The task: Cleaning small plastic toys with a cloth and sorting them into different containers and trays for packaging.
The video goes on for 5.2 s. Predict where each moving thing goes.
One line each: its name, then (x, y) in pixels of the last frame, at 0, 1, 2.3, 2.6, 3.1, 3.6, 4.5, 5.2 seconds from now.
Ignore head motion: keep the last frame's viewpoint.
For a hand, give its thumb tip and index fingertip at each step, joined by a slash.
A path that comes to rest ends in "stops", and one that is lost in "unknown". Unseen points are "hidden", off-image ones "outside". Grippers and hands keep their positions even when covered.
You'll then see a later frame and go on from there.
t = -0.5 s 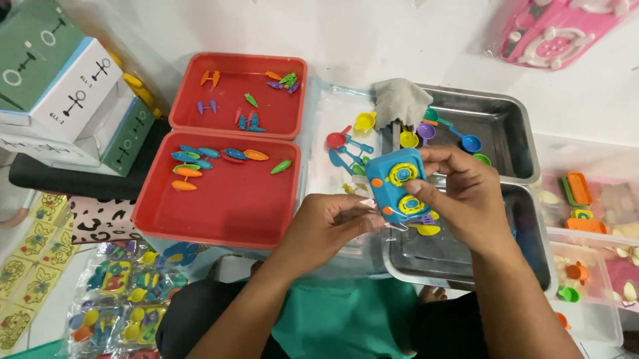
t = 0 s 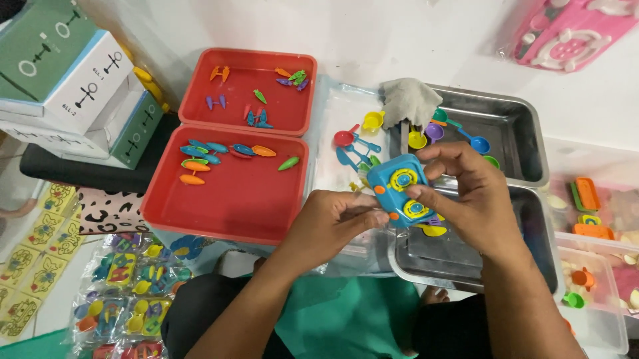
blue toy stove with yellow burners: (402, 190) (396, 195) (382, 205) (382, 204) (377, 201) (369, 200) (369, 204) (374, 200)
clear plastic bag: (369, 227) (364, 230) (357, 239) (356, 232) (364, 220) (366, 204) (371, 191) (380, 171)
left hand: (382, 221)/(386, 215) (382, 219)/(382, 224) (377, 214)/(372, 217) (379, 212)/(372, 218) (369, 198)/(377, 189) (362, 191)/(371, 174) (361, 186)/(373, 175) (365, 195)/(367, 173)
right hand: (409, 194)/(419, 153) (402, 198)/(403, 163) (393, 207)/(391, 172) (377, 231)/(389, 162) (376, 218)/(394, 162) (379, 205)/(410, 141) (395, 200)/(391, 189) (399, 196)/(397, 187)

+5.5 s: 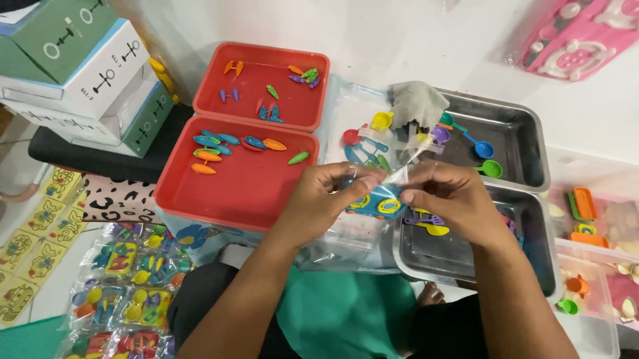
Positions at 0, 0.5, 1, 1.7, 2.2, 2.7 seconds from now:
clear plastic bag: (387, 175) (388, 175) (403, 164) (394, 159) (409, 158) (402, 153)
left hand: (375, 185)/(381, 176) (375, 181)/(383, 169) (383, 209)/(389, 193) (378, 190)/(384, 174) (379, 191)/(384, 177) (369, 191)/(380, 183)
right hand: (406, 199)/(402, 189) (398, 206)/(396, 190) (417, 191)/(415, 183) (404, 203)/(402, 190) (409, 193)/(411, 184) (404, 208)/(404, 188)

